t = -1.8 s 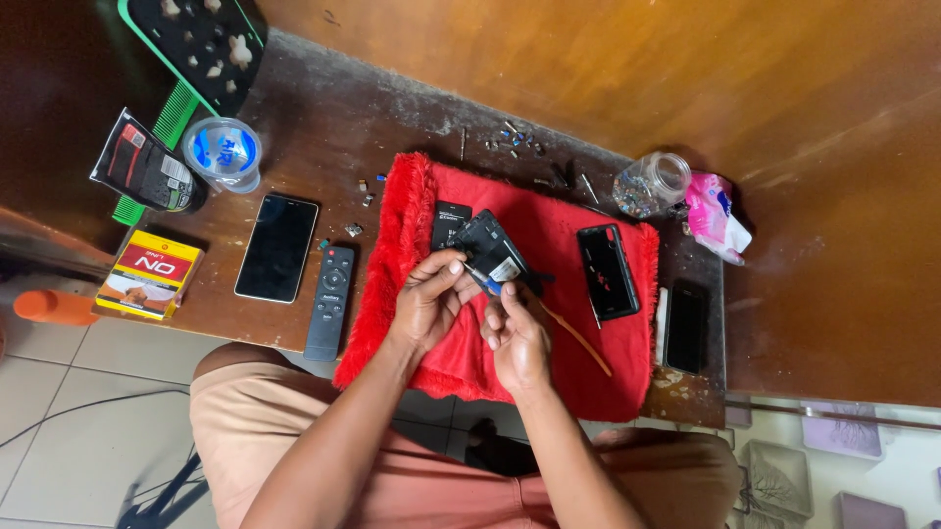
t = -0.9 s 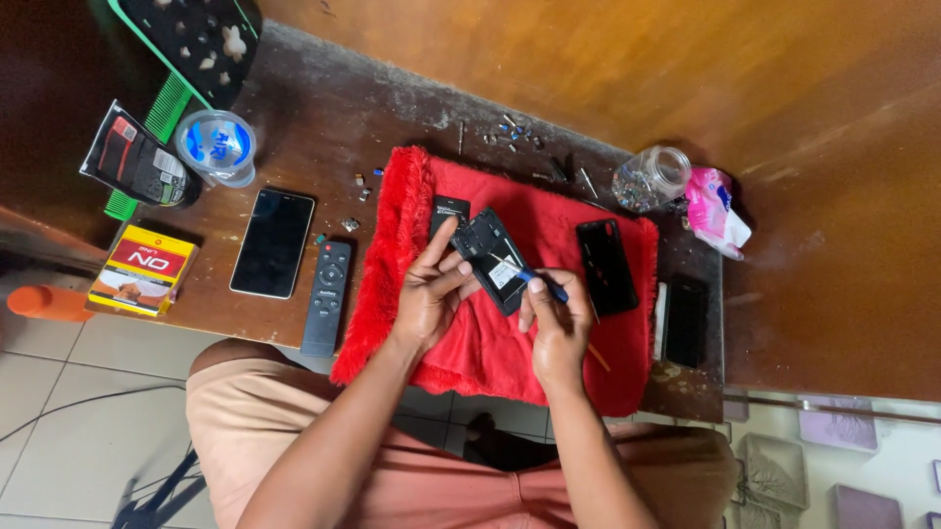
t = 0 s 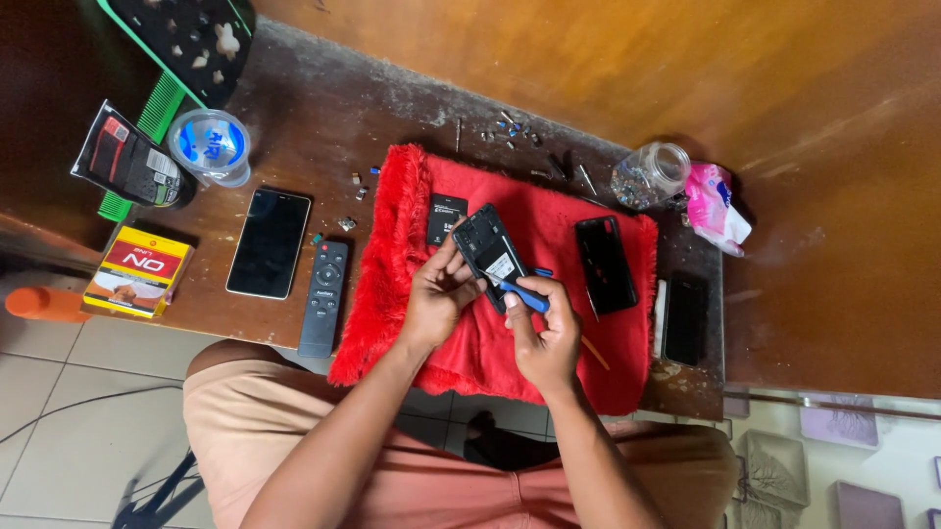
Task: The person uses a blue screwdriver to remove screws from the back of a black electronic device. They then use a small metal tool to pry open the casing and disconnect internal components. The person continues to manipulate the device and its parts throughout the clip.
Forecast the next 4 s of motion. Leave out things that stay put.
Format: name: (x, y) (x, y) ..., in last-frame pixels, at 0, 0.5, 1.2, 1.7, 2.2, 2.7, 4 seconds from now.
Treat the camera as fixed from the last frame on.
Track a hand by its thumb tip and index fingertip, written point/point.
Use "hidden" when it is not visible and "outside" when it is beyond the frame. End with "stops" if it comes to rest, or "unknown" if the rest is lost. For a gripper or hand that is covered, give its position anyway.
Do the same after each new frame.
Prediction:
blue screwdriver: (516, 292) (511, 291) (504, 288) stops
right hand: (511, 297)/(518, 283) (506, 295)/(513, 282) (495, 287)/(498, 273) (483, 295)/(495, 274) (503, 290)/(494, 276) (486, 296)/(510, 289) (493, 297)/(498, 283)

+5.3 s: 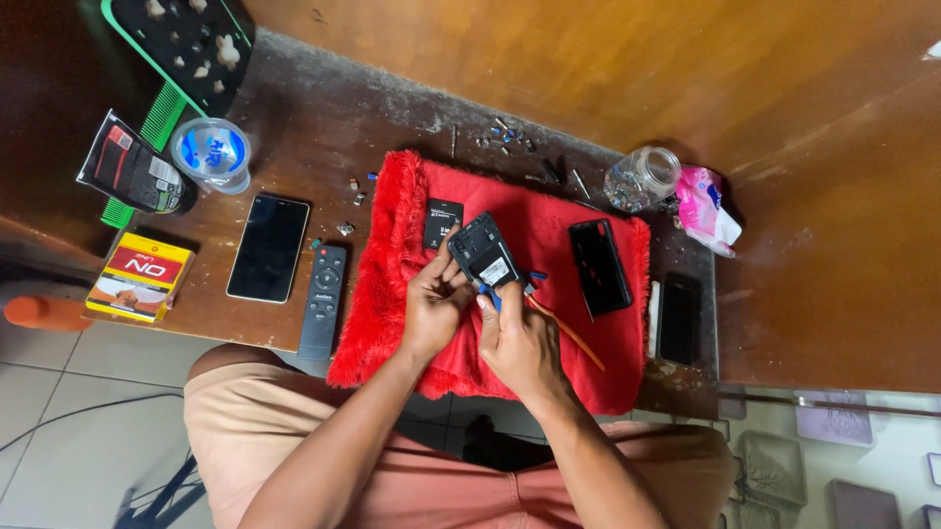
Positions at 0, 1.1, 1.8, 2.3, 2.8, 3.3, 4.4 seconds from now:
blue screwdriver: (493, 297) (583, 237) (571, 227) (547, 254) (521, 275) (521, 280) (552, 277)
left hand: (478, 291)/(455, 226) (475, 284)/(444, 221) (479, 291)/(442, 222) (480, 270)/(484, 250) (482, 275)/(481, 255) (479, 272)/(478, 263) (473, 270)/(456, 232)
right hand: (479, 301)/(493, 294) (581, 237)/(590, 230) (569, 227)/(577, 224) (557, 254)/(553, 254) (529, 273)/(525, 276) (526, 279)/(523, 279) (556, 282)/(560, 271)

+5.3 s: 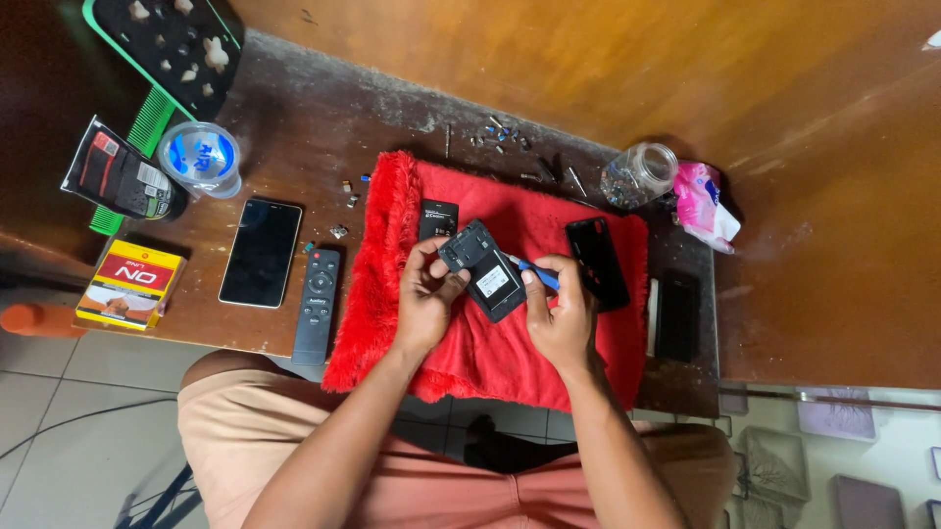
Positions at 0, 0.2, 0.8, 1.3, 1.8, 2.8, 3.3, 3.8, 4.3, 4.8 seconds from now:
blue screwdriver: (534, 270) (534, 270) (527, 262) (522, 260) (523, 261) (525, 263) (509, 270) (501, 284) stops
left hand: (470, 271)/(451, 237) (470, 274)/(451, 237) (475, 281)/(451, 242) (477, 282)/(454, 242) (478, 283)/(455, 241) (477, 283)/(455, 241) (468, 298)/(460, 241) (466, 294)/(453, 244) stops
right hand: (529, 271)/(538, 262) (528, 270)/(537, 261) (522, 268)/(530, 261) (527, 260)/(523, 251) (527, 263)/(543, 264) (522, 268)/(532, 261) (510, 280)/(509, 270) (488, 289)/(499, 278) (485, 290)/(499, 288) (485, 287)/(498, 289)

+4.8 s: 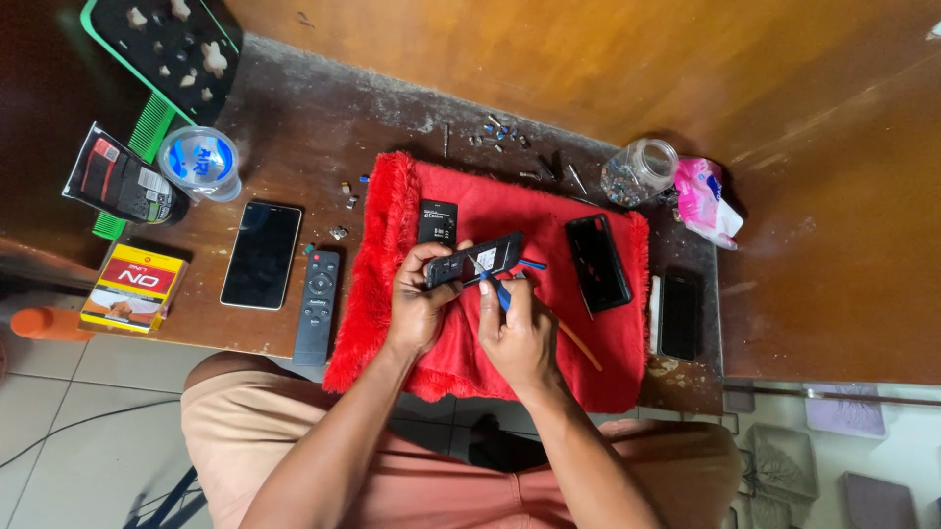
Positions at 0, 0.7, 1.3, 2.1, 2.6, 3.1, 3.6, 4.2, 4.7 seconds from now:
blue screwdriver: (498, 289) (500, 290) (590, 259) (545, 276) (603, 334) (601, 343) (649, 335) (669, 284) (602, 263)
orange toothbrush: (568, 332) (568, 332) (568, 332) (568, 332) (568, 332) (575, 320) (618, 292) (622, 298) (622, 298)
thin blue pry tool: (532, 264) (532, 264) (532, 264) (532, 264) (578, 323) (584, 334) (626, 315) stops
left hand: (465, 289)/(445, 252) (469, 287)/(447, 249) (446, 269)/(420, 229) (442, 270)/(419, 229) (442, 270)/(420, 228) (444, 269)/(421, 228) (445, 269)/(422, 227) (439, 275)/(429, 231) (443, 278)/(432, 230)
right hand: (483, 285)/(497, 287) (485, 284)/(498, 290) (596, 264)/(601, 252) (543, 284)/(543, 274) (578, 339)/(586, 325) (580, 352)/(590, 343) (614, 335)/(621, 331) (658, 284)/(651, 284) (608, 254)/(601, 252)

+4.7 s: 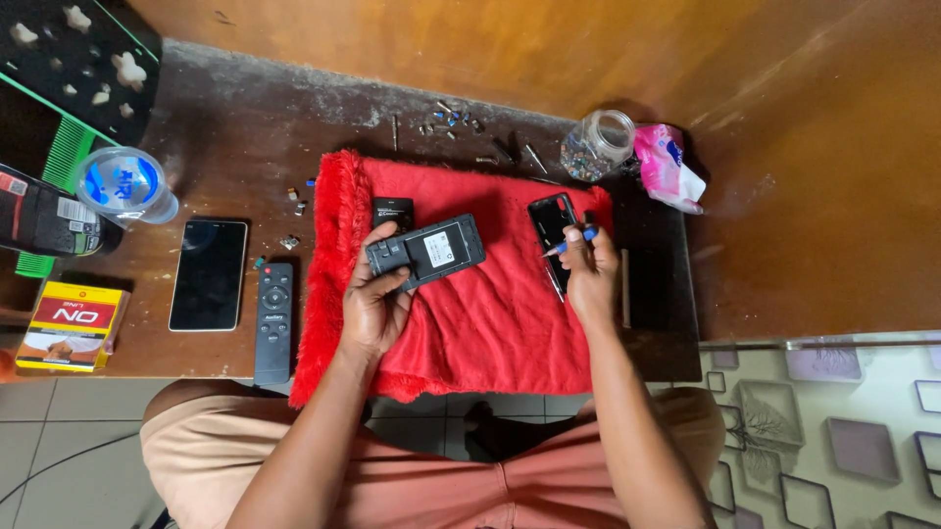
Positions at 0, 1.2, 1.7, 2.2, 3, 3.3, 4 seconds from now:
black phone body with white label: (425, 253) (447, 276) (445, 278) (444, 279) (443, 273) stops
blue screwdriver: (570, 242) (488, 266) (482, 268) (481, 268) (488, 271) (482, 274) (478, 265)
left hand: (407, 276)/(390, 228) (448, 278)/(440, 259) (442, 271)/(440, 262) (441, 269)/(439, 259) (436, 282)/(403, 225) (430, 277)/(408, 230) (433, 280)/(413, 231)
right hand: (575, 233)/(569, 231) (504, 262)/(492, 253) (495, 264)/(483, 256) (494, 266)/(483, 258) (488, 270)/(484, 260) (481, 274)/(479, 262) (476, 267)/(474, 253)

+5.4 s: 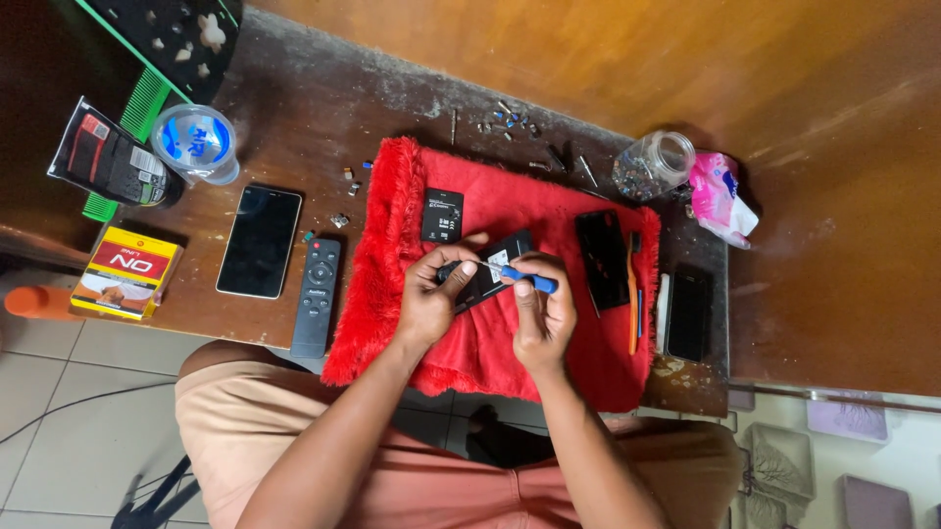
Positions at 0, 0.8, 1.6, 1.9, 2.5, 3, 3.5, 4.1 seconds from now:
blue screwdriver: (520, 276) (518, 274) (518, 276) (523, 274) (524, 273) (522, 275) (528, 274) (544, 265)
left hand: (484, 257)/(484, 249) (484, 256)/(485, 250) (487, 260)/(488, 252) (489, 261)/(489, 255) (487, 260)/(488, 253) (488, 261)/(490, 256) (490, 264)/(491, 253) (486, 273)/(475, 228)
right hand: (524, 280)/(520, 266) (522, 276)/(516, 265) (515, 280)/(513, 270) (521, 272)/(524, 264) (522, 271)/(527, 264) (521, 273)/(524, 264) (529, 274)/(530, 264) (537, 266)/(543, 257)

